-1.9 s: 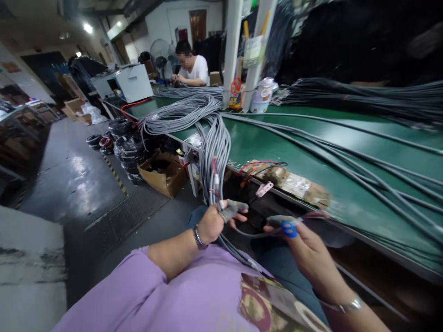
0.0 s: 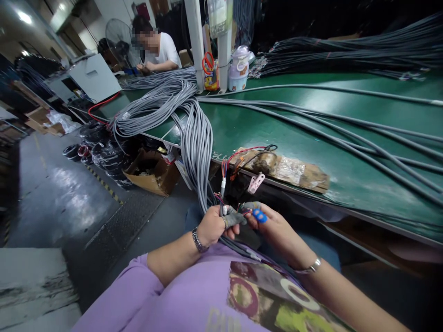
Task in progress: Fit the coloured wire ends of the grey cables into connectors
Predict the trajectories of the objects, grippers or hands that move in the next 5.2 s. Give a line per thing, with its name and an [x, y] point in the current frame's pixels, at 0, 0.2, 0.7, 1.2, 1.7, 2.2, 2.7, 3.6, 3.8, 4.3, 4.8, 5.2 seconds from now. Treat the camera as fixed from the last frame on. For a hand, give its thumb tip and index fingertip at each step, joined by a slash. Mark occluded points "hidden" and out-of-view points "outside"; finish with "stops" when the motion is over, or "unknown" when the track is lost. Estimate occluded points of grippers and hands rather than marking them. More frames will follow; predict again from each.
grey cables with coloured wire ends: [224, 210] [228, 212] [216, 204] [224, 207] [218, 203] [233, 194] [235, 203] [232, 192] stops
left hand: [245, 215]/[238, 225] [250, 220]/[239, 227] [236, 205]/[230, 214] [244, 211]/[236, 220] [239, 206]/[232, 215] [251, 199]/[247, 206] [254, 215]/[245, 220] [251, 195]/[247, 203] [251, 197]/[248, 202] stops
right hand: [253, 210]/[244, 213] [241, 212]/[243, 216] [243, 212]/[246, 216] [239, 206]/[241, 210] [250, 201]/[249, 208] [262, 175]/[252, 187] [254, 205]/[262, 217] [261, 174]/[251, 186] [261, 173]/[252, 187] [267, 173]/[251, 185] [261, 176]/[253, 187] [261, 177]/[252, 184]

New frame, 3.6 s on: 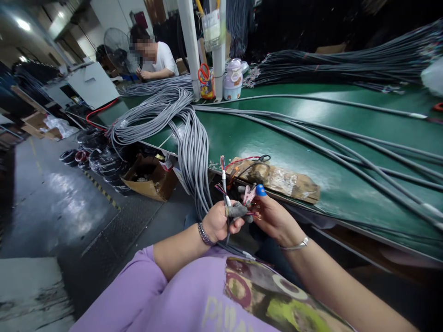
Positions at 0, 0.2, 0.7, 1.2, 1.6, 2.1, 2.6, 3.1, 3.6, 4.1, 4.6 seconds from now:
left hand: [245, 206]/[242, 213] [246, 208]/[243, 212] [249, 212]/[244, 217] [244, 210]/[241, 215] [247, 209]/[244, 214] [248, 210]/[244, 213] [251, 217]/[244, 224] [251, 208]/[245, 217] [255, 209]/[247, 218] [250, 213]/[243, 222] [249, 205]/[244, 214]

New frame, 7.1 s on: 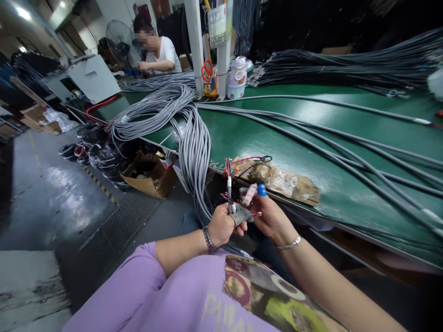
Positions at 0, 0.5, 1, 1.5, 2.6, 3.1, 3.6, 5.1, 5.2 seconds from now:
grey cables with coloured wire ends: [231, 207] [228, 208] [229, 207] [234, 218] [222, 214] [222, 214] [222, 214] [229, 203] [229, 203]
left hand: [251, 210]/[245, 217] [248, 209]/[243, 217] [248, 207]/[242, 216] [254, 226]/[245, 231] [240, 215]/[238, 227] [241, 216]/[237, 226] [242, 216]/[240, 230] [248, 208]/[250, 217] [248, 207]/[248, 217]
right hand: [263, 185]/[246, 196] [260, 185]/[248, 195] [259, 185]/[244, 194] [245, 215]/[247, 219] [242, 214]/[243, 220] [238, 210]/[241, 214] [237, 211]/[241, 218] [260, 182]/[243, 195] [259, 181]/[245, 193]

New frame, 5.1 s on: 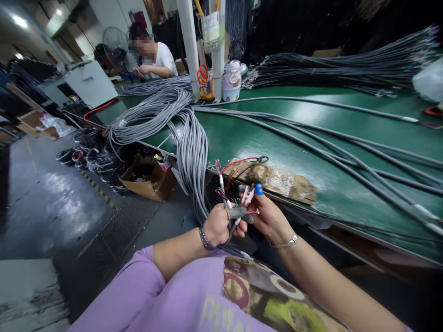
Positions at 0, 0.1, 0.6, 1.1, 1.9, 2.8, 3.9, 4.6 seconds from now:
grey cables with coloured wire ends: [227, 205] [227, 204] [226, 211] [226, 206] [233, 221] [223, 216] [230, 222] [226, 206]
left hand: [246, 209]/[248, 218] [246, 208]/[247, 217] [248, 214]/[245, 225] [245, 207]/[244, 218] [254, 232]/[247, 239] [242, 219]/[237, 227] [250, 228]/[244, 236] [247, 209]/[246, 217]
right hand: [257, 183]/[241, 196] [256, 182]/[243, 194] [256, 185]/[245, 193] [255, 188]/[239, 198] [243, 222]/[246, 224] [242, 216]/[245, 221] [251, 205]/[255, 209] [256, 185]/[238, 199]

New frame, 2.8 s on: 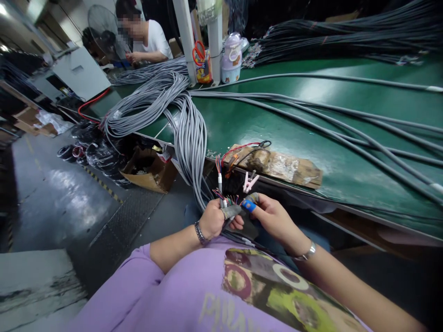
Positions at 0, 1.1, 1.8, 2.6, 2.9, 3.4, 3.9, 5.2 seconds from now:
grey cables with coloured wire ends: [224, 204] [231, 210] [227, 194] [227, 196] [225, 199] [227, 195] [229, 204] [226, 203]
left hand: [243, 206]/[239, 215] [252, 215]/[245, 223] [248, 197]/[247, 205] [249, 200]/[248, 208] [246, 201]/[246, 208] [248, 197]/[247, 203] [251, 209]/[247, 218] [246, 208]/[246, 216]
right hand: [243, 203]/[246, 208] [252, 192]/[257, 195] [258, 171]/[238, 187] [266, 168]/[247, 182] [253, 176]/[246, 182] [254, 173]/[245, 183] [245, 201]/[247, 203] [243, 206]/[244, 203]

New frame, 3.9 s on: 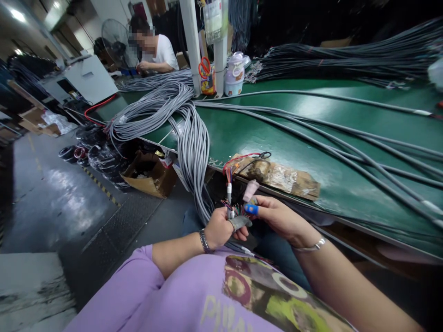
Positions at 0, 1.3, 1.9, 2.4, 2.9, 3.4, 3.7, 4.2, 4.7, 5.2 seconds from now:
grey cables with coloured wire ends: [230, 211] [226, 210] [224, 210] [226, 211] [224, 211] [228, 202] [230, 202] [227, 207] [228, 202] [223, 204]
left hand: [251, 218]/[247, 226] [246, 216]/[246, 225] [244, 212]/[239, 221] [245, 215]/[240, 222] [242, 214]/[241, 221] [250, 206]/[250, 214] [251, 204]/[251, 212] [249, 211]/[249, 218] [249, 201]/[249, 210] [243, 205]/[244, 212]
right hand: [245, 210]/[247, 212] [243, 214]/[245, 211] [242, 211]/[246, 215] [237, 209]/[241, 213] [247, 202]/[253, 208] [260, 185]/[247, 197] [259, 180]/[239, 195] [260, 181]/[245, 192] [257, 182]/[241, 195] [257, 181]/[247, 190]

